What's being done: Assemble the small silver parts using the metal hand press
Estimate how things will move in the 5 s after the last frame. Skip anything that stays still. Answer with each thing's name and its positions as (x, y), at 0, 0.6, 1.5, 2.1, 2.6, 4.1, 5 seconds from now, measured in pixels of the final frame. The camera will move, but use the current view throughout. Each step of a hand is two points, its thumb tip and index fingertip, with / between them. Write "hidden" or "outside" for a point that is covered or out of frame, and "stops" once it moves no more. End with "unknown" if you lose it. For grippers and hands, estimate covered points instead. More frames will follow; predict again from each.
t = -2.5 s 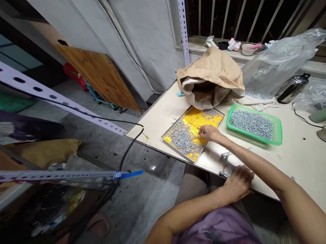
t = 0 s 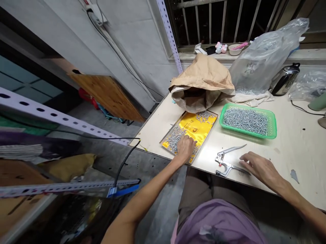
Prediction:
metal hand press: (227, 164) (228, 163) (228, 162) (225, 161) (225, 162) (221, 159) (223, 167)
small silver part: hidden (203, 144) (219, 167) (218, 168) (217, 167) hidden hidden
left hand: (194, 140)/(192, 143) (202, 145)/(203, 147) (222, 167)/(215, 170) (221, 168)/(215, 171) (217, 166)/(212, 170) (241, 172)/(241, 164) (242, 178)/(249, 175)
right hand: (242, 159)/(240, 161) (248, 171)/(247, 176) (248, 172)/(245, 174) (236, 173)/(235, 149) (238, 169)/(234, 155) (243, 173)/(243, 163) (221, 164)/(221, 165)

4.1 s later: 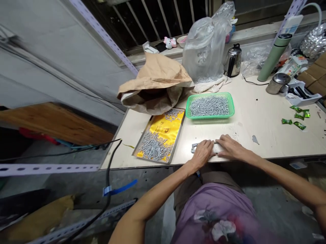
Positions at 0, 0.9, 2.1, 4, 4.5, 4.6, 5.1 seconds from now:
metal hand press: (196, 148) (200, 154) (207, 149) stops
left hand: (216, 153)/(215, 145) (218, 157)/(224, 152) (193, 144)/(196, 143) (162, 125)/(161, 128) (163, 142)/(161, 145) (163, 141)/(162, 142) (161, 142)/(162, 142)
right hand: (218, 153)/(216, 144) (197, 152)/(198, 153) (197, 110)/(197, 111) (218, 145)/(216, 145) (217, 147)/(215, 147) (217, 147)/(215, 148) (220, 149)/(217, 150)

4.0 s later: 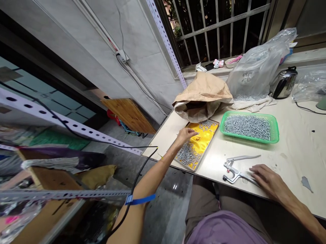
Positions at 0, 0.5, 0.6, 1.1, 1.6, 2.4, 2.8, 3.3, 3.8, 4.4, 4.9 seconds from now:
small silver part: hidden hidden hidden hidden (191, 146) (222, 169) (225, 174) (226, 175) (226, 177) (225, 176) hidden
left hand: (196, 134)/(194, 135) (193, 149)/(190, 151) (193, 148)/(191, 149) (191, 148)/(192, 149) (194, 147)/(190, 146) (223, 169)/(220, 167) (228, 174)/(223, 176) (230, 178)/(223, 178) (232, 180)/(220, 180) (229, 176)/(220, 180) (240, 178)/(245, 165)
right hand: (253, 173)/(248, 172) (251, 175)/(247, 173) (251, 175)/(246, 174) (255, 178)/(250, 178) (255, 178)/(249, 178) (254, 178)/(246, 176) (254, 179)/(246, 176) (248, 178)/(245, 177) (242, 182)/(241, 157) (245, 177)/(239, 161) (249, 182)/(244, 161)

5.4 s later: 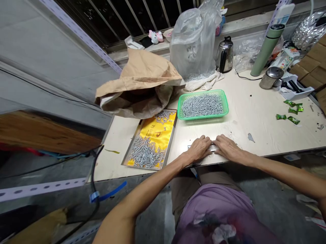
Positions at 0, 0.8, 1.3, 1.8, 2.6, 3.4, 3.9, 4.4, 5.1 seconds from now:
metal hand press: (210, 147) (194, 150) (195, 152) (190, 149) (195, 151) (196, 148) (195, 148) (195, 149) (195, 151)
small silver part: hidden hidden hidden hidden (157, 148) (188, 155) (189, 157) stops
left hand: (211, 152)/(209, 147) (216, 159)/(216, 148) (218, 164)/(220, 156) (202, 153)/(207, 150) (157, 148)/(158, 152) (188, 155)/(186, 156) (191, 157)/(187, 160) (193, 158)/(188, 162) (189, 156)/(187, 160)
right hand: (215, 151)/(214, 147) (213, 143)/(211, 138) unknown

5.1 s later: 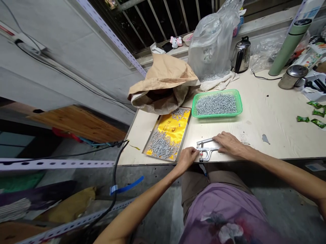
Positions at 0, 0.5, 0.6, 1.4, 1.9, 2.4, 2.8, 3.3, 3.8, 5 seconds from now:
metal hand press: (206, 147) (216, 145) (217, 145) (205, 143) (202, 149) (202, 147) (203, 145) stops
small silver part: (200, 153) hidden hidden hidden hidden (184, 124) hidden hidden hidden hidden
small silver part: hidden hidden hidden hidden hidden hidden hidden (182, 141) (199, 151) hidden
left hand: (200, 152)/(198, 155) (216, 152)/(216, 138) (217, 152)/(217, 141) (219, 150)/(221, 142) (226, 158)/(226, 148) unknown
right hand: (219, 149)/(214, 142) (223, 153)/(219, 139) (224, 153)/(221, 142) (223, 143)/(220, 137) (203, 143)/(203, 144) (186, 125)/(183, 126) (210, 116)/(207, 112) (217, 146)/(214, 145) (218, 151)/(213, 149) (216, 148)/(214, 142)

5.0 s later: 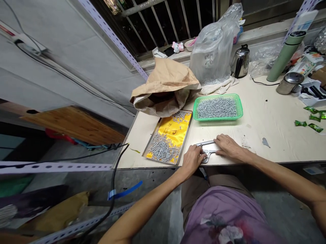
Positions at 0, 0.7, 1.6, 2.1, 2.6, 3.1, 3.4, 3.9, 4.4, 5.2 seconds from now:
metal hand press: (207, 149) (213, 145) (204, 152) (202, 153) (204, 152) stops
small silver part: hidden hidden hidden hidden hidden (187, 147) (198, 153) (200, 157) (200, 159) hidden
left hand: (205, 154)/(202, 152) (216, 149)/(215, 146) (231, 166)/(228, 152) (197, 154)/(201, 152) (171, 143)/(171, 144) (185, 147)/(186, 148) (201, 152)/(198, 153) (202, 156)/(200, 159) (201, 159)/(198, 162) (203, 156)/(201, 154)
right hand: (217, 152)/(215, 145) (220, 147)/(220, 146) (210, 139)/(209, 140) (194, 134)/(194, 137) (213, 128)/(210, 127) (218, 143)/(214, 143) (218, 148)/(214, 148) (220, 150)/(216, 150) (218, 148)/(214, 146) (216, 153)/(209, 142)

